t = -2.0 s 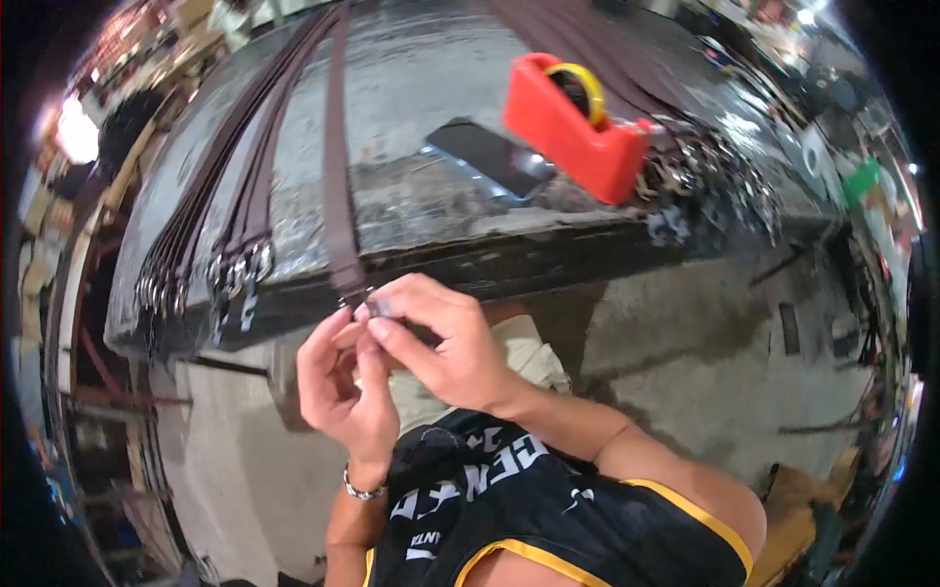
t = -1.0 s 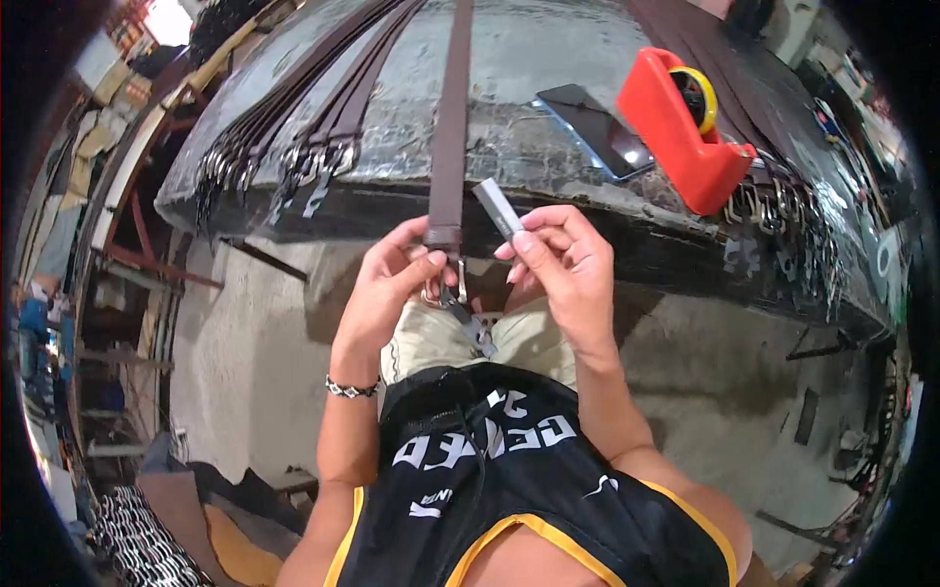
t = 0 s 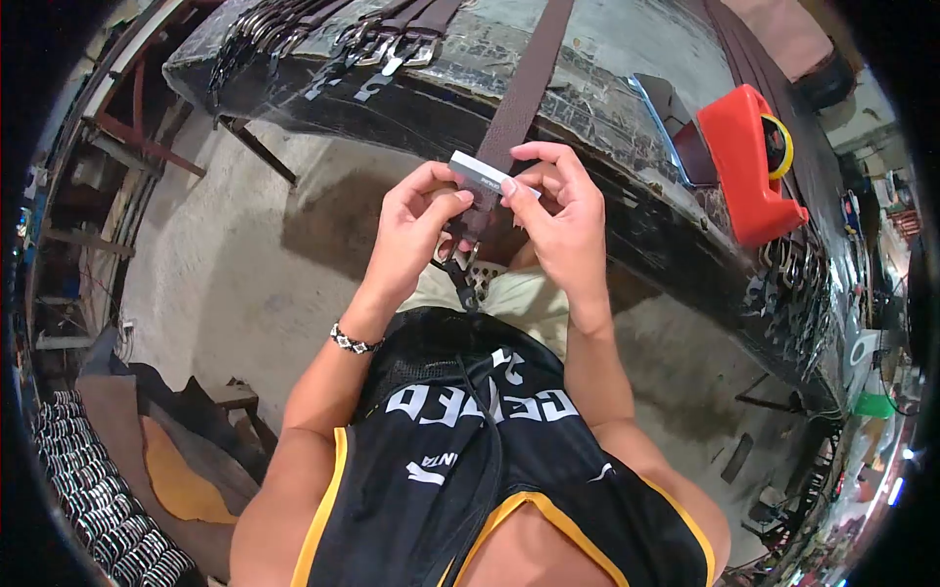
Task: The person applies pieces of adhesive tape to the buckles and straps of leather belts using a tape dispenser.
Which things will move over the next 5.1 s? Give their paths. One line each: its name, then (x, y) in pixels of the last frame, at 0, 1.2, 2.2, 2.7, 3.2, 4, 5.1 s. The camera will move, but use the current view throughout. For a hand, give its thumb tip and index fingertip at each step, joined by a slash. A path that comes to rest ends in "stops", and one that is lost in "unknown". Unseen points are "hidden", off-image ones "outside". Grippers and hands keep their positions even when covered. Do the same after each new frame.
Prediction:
brown leather belt with buckle: (523, 95) (514, 99) (510, 95) (509, 99) (501, 96) stops
gray and white paper label strip: (479, 175) (471, 181) (472, 180) (478, 184) (481, 196) (469, 180) (473, 193)
left hand: (466, 191)/(465, 190) (469, 188)/(469, 193) (457, 183)/(451, 172) (463, 184)/(470, 192) (470, 200)/(502, 220) (458, 195)/(456, 151) (458, 203)/(454, 173)
right hand: (507, 186)/(517, 157) (503, 203)/(509, 208) (488, 186)/(486, 190) (496, 189)/(490, 196) (495, 198)/(482, 195) (490, 178)/(510, 165) (494, 198)/(504, 188)

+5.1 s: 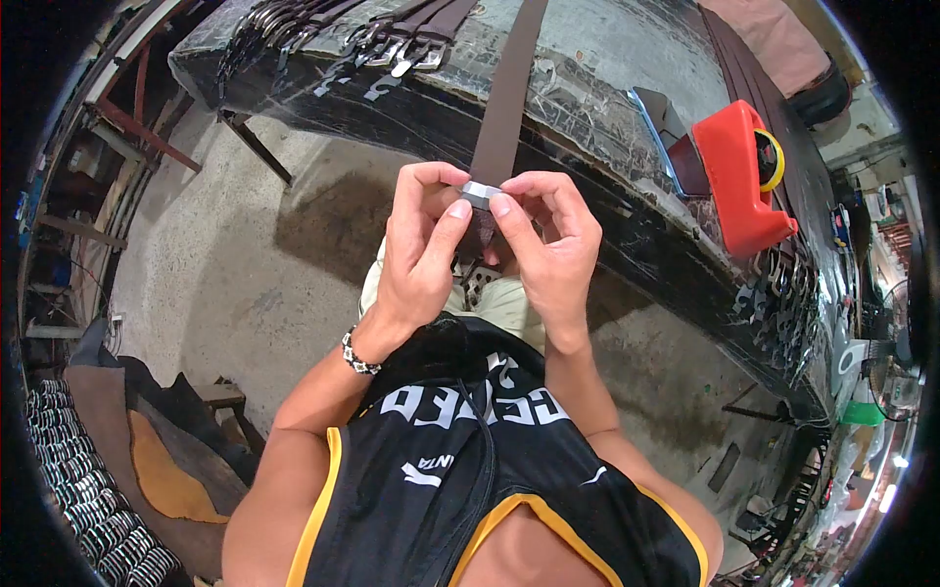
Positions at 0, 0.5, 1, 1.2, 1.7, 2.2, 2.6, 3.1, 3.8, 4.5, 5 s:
brown leather belt with buckle: (507, 100) (507, 107) (506, 110) (505, 113) (500, 118) (495, 123) (494, 126) (492, 127) (495, 128) (520, 122) (523, 112)
gray and white paper label strip: (479, 195) (477, 199) (478, 198) (476, 200) (471, 202) (468, 204) (466, 204) (461, 206) (464, 204) (479, 200) (483, 204)
left hand: (463, 204)/(461, 175) (472, 206)/(466, 180) (464, 200)/(463, 179) (462, 199)/(460, 173) (460, 200)/(464, 179) (459, 204)/(453, 216) (458, 203)/(452, 216) (451, 208)/(441, 220) (462, 226)/(465, 226) (477, 222)/(477, 214) (472, 219)/(478, 221)
right hand: (498, 201)/(508, 191) (494, 205)/(501, 204) (501, 199)/(504, 197) (490, 208)/(488, 221) (485, 206)/(485, 217) (480, 210)/(483, 219) (478, 209)/(481, 218) (471, 211)/(479, 225) (478, 202)/(487, 215) (494, 199)/(501, 214) (539, 194)/(539, 196)

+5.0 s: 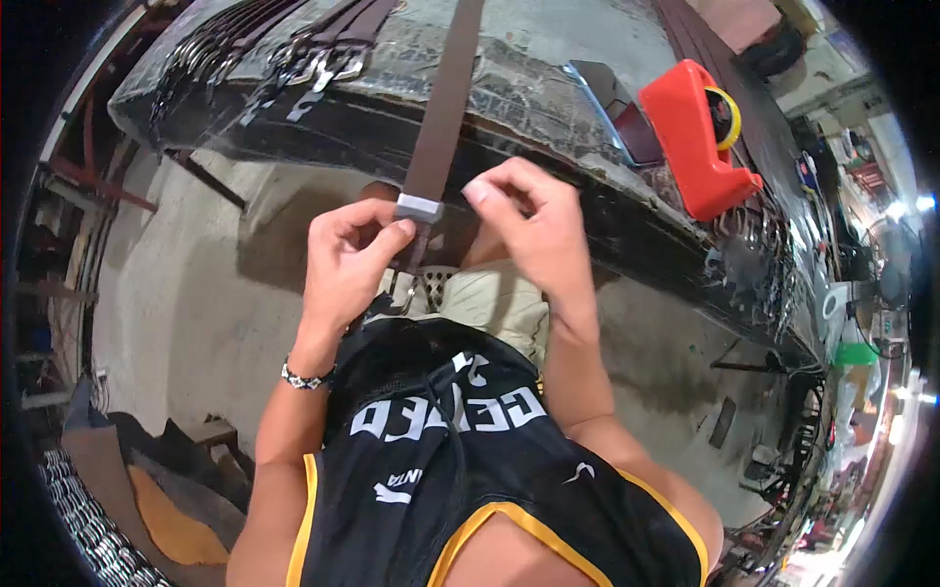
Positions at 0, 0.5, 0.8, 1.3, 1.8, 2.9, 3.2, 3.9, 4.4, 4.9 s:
brown leather belt with buckle: (446, 106) (458, 86) (472, 62) (481, 51) (483, 52) (456, 109) (446, 115) (438, 108) stops
piece of clear adhesive tape: hidden hidden hidden (747, 145) (748, 167) (644, 178) (431, 214) (416, 215) hidden hidden
right hand: (473, 189)/(476, 191) (711, 165)/(711, 159) (762, 159)/(756, 162) (759, 152)/(745, 147) (766, 184)/(754, 177) (672, 183)/(668, 170) (449, 210)/(440, 195) (426, 215)/(416, 150) (419, 212)/(407, 163) (423, 210)/(420, 153)

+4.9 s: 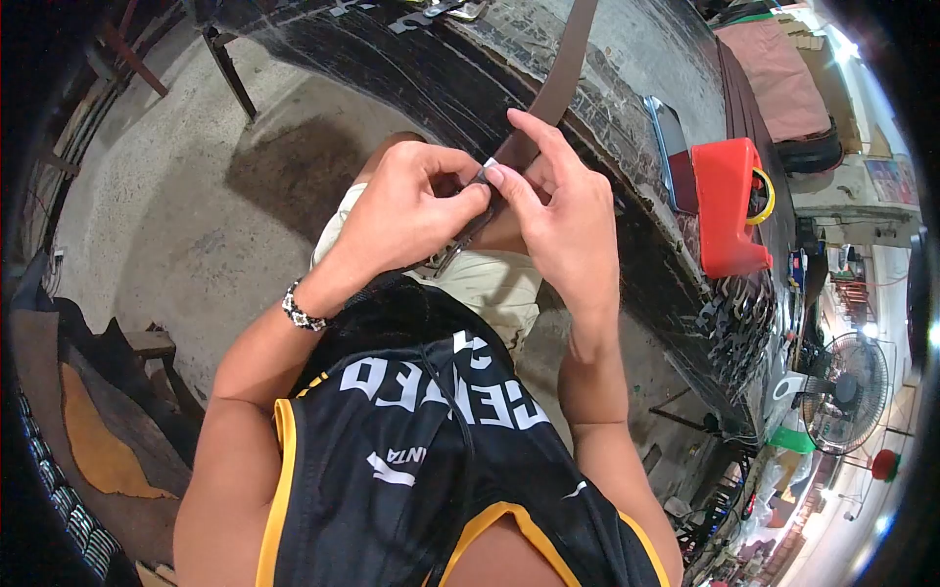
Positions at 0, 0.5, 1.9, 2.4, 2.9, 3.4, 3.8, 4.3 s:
brown leather belt with buckle: (555, 91) (542, 102) (535, 94) (552, 85) (566, 89) (555, 95) (563, 97) (566, 95)
gray and white paper label strip: (486, 173) (494, 168) (482, 166) (494, 168) (500, 167) (499, 172) (517, 177) (516, 176)
left hand: (481, 194)/(474, 196) (480, 183)/(490, 180) (458, 152)/(468, 170) (480, 139)/(477, 163) (477, 141)/(478, 169) (487, 172)/(479, 171) (504, 168)/(488, 172) (508, 161)/(495, 171)
right hand: (501, 174)/(519, 120) (524, 188)/(557, 123) (497, 169)/(499, 183) (509, 169)/(513, 185) (518, 174)/(522, 188) (512, 176)/(513, 192) (545, 172)/(528, 189) (522, 180)/(511, 187)

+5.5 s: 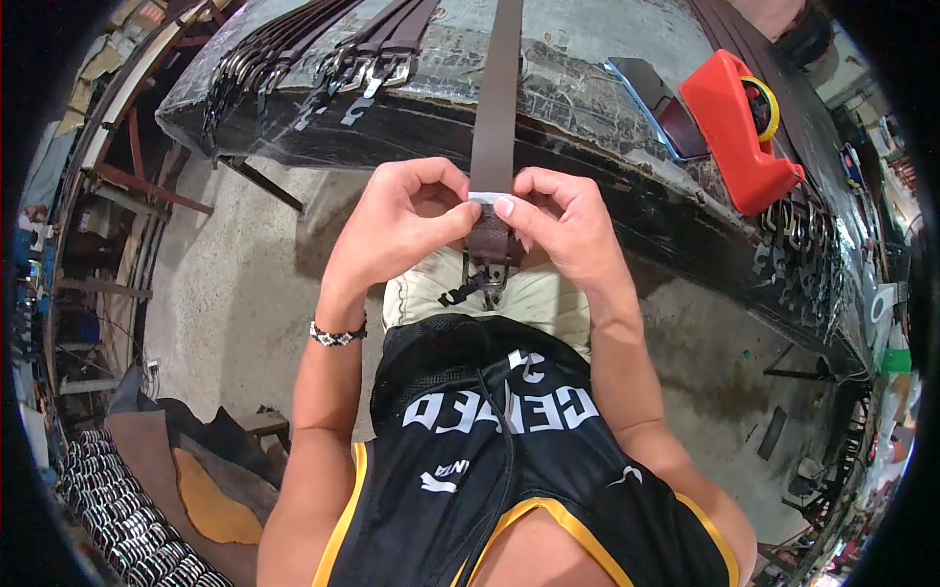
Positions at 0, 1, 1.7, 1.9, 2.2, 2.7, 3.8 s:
brown leather belt with buckle: (496, 110) (497, 112) (500, 109) (508, 102) (538, 59) (545, 36) (529, 59)
left hand: (477, 209)/(468, 207) (473, 192)/(470, 200) (468, 194)/(474, 206) (478, 201)/(479, 210) (475, 199)/(471, 212) (460, 190)/(481, 188) (459, 196)/(479, 218)
right hand: (499, 206)/(504, 215) (501, 202)/(508, 213) (505, 201)/(510, 212) (498, 200)/(508, 217) (508, 207)/(517, 226) (504, 202)/(500, 221) (554, 181)/(527, 177)

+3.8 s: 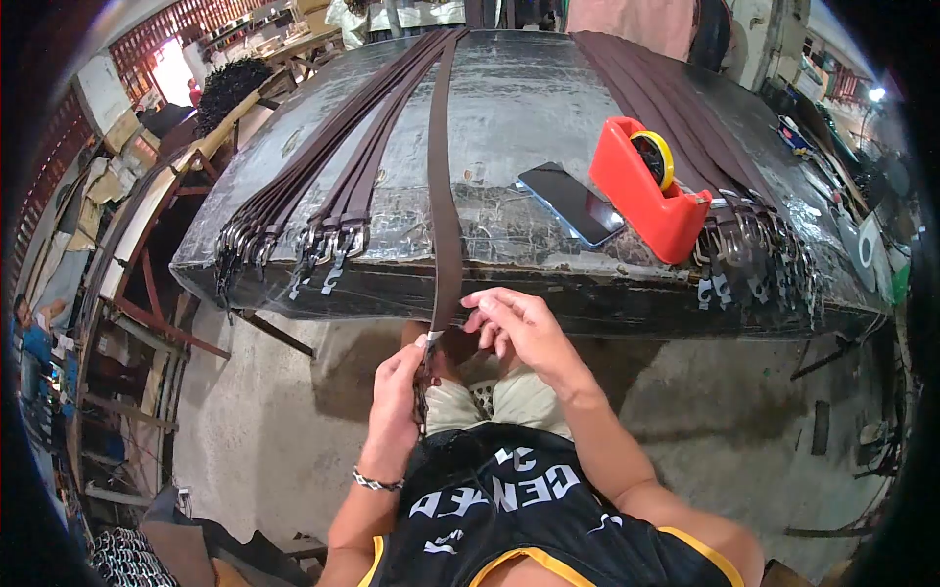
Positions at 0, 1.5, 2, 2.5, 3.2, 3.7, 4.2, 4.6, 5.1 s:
brown leather belt with buckle: (442, 213) hidden hidden (750, 249) (784, 271) (866, 289) (858, 285) (802, 242) (741, 165)
gray and white paper label strip: (433, 338) hidden hidden (711, 418) (770, 388) hidden hidden hidden hidden

